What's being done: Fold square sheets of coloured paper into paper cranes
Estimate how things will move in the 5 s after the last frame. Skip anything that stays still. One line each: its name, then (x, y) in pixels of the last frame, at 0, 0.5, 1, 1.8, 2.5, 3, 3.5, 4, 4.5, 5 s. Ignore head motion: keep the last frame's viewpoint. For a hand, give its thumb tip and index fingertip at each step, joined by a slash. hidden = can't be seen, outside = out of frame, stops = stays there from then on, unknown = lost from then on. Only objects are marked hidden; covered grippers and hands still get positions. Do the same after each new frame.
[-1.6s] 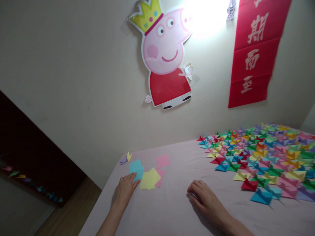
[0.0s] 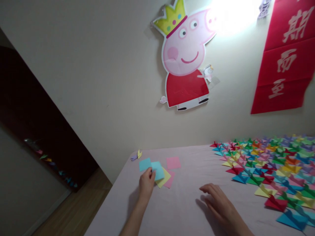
light blue paper sheet: (157, 170) (211, 209) (211, 211) (206, 202) (204, 201) (204, 200) (205, 200) stops
left hand: (155, 173)/(157, 175) (203, 206)/(205, 196) outside/(205, 209) (197, 216)/(200, 198) (199, 221)/(205, 208) (203, 217)/(207, 206) (205, 219)/(207, 209) (205, 220)/(208, 208) (205, 221)/(208, 210) (205, 220)/(208, 211)
right hand: (206, 197)/(201, 192) (225, 222)/(216, 220) (221, 225)/(214, 218) (212, 202)/(215, 209) (209, 197)/(210, 200) (209, 196)/(209, 200) (209, 196)/(209, 200) (209, 195)/(209, 200) (209, 195)/(209, 199) (211, 205)/(207, 200)

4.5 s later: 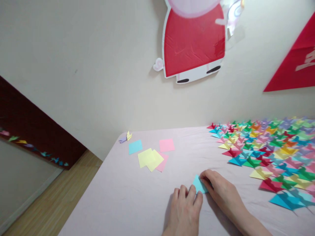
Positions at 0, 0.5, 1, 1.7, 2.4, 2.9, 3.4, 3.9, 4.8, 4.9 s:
left hand: (197, 203)/(201, 193) (197, 202)/(200, 194) (194, 204)/(198, 198) (189, 205)/(192, 196) (188, 207)/(189, 179) (207, 217)/(199, 186) (202, 208)/(193, 181) (200, 205)/(198, 186) (204, 206)/(202, 188) (205, 205)/(201, 188)
right hand: (204, 179)/(202, 182) (205, 188)/(201, 183) (211, 190)/(203, 181) (219, 191)/(207, 175) (214, 195)/(201, 185) (209, 180)/(203, 185) (209, 186)/(210, 194) (202, 177)/(203, 181) (202, 176)/(203, 179) (203, 177)/(202, 179)

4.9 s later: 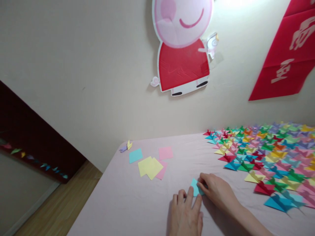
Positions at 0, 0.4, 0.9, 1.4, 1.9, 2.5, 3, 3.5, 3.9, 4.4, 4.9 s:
light blue paper sheet: (196, 188) (199, 188) (197, 189) (196, 189) (201, 195) (195, 190) (195, 188) (196, 188) (194, 189) (197, 187) (190, 189)
left hand: (204, 212)/(200, 195) (204, 211)/(200, 195) (198, 212)/(191, 198) (191, 212)/(185, 189) (208, 218)/(196, 185) (189, 195)/(189, 186) (198, 205)/(199, 196) (196, 203)/(198, 196) (206, 210)/(198, 195) (210, 218)/(197, 199) (189, 205)/(186, 200)
right hand: (202, 183)/(201, 185) (205, 193)/(197, 180) (213, 193)/(200, 176) (211, 195)/(199, 182) (206, 192)/(205, 199) (200, 185)/(203, 189) (200, 184)/(198, 184) (199, 184)/(196, 185) (199, 185)/(195, 187) (205, 193)/(194, 176) (209, 190)/(199, 174)

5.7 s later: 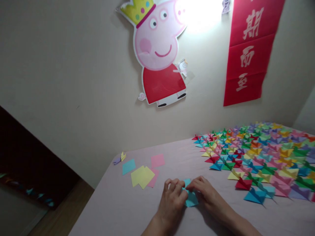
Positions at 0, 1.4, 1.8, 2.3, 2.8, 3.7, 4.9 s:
light blue paper sheet: (190, 194) (182, 192) (182, 194) (180, 192) (181, 190) (180, 194) (177, 171)
left hand: (186, 194)/(188, 194) (185, 209)/(185, 200) (186, 210)/(187, 202) (197, 226)/(185, 199) (195, 227)/(186, 200) (180, 219)/(175, 206) (173, 171)/(169, 164)
right hand: (194, 191)/(187, 193) (184, 185)/(183, 187) (184, 185)/(183, 188) (184, 185)/(181, 188) (184, 190)/(180, 187) (191, 189)/(181, 183) (181, 170)/(181, 168)

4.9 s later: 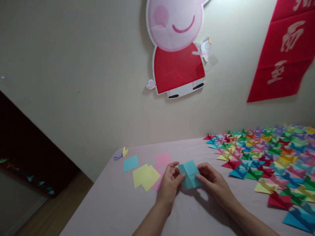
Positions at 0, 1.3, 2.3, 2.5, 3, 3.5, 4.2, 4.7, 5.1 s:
light blue paper sheet: (190, 174) (190, 183) (186, 179) (185, 179) (189, 176) (191, 173) (192, 180) (191, 184) (193, 185)
left hand: (186, 174)/(179, 164) (192, 181)/(191, 176) (187, 175)/(186, 177) (187, 175)/(186, 178) (183, 172)/(180, 175) (187, 177)/(188, 180) (188, 178)/(189, 180) stops
right hand: (196, 174)/(195, 171) (193, 176)/(193, 180) (193, 178)/(194, 181) (193, 178)/(194, 181) (195, 175)/(197, 181) (194, 179)/(190, 175) (193, 176)/(195, 180) (193, 177)/(193, 177) (194, 177)/(193, 177)

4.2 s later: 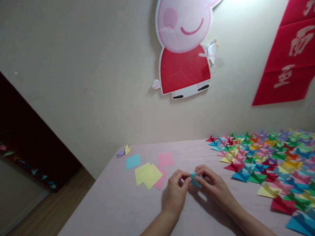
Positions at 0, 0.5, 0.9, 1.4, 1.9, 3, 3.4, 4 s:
light blue paper sheet: (194, 180) (193, 184) (195, 185) (194, 183) (193, 186) (193, 200) stops
left hand: (190, 178)/(191, 180) (190, 176)/(189, 182) (192, 177)/(191, 182) (193, 178)/(192, 182) (195, 182)/(196, 188) (192, 212)/(195, 207) (189, 216)/(194, 209) (189, 215)/(194, 212)
right hand: (195, 176)/(197, 181) (195, 177)/(195, 177) (196, 177)/(195, 177) (196, 177)/(195, 179) (193, 178)/(195, 183) (193, 188)/(192, 191) (207, 201)/(197, 197) (200, 201)/(197, 205)

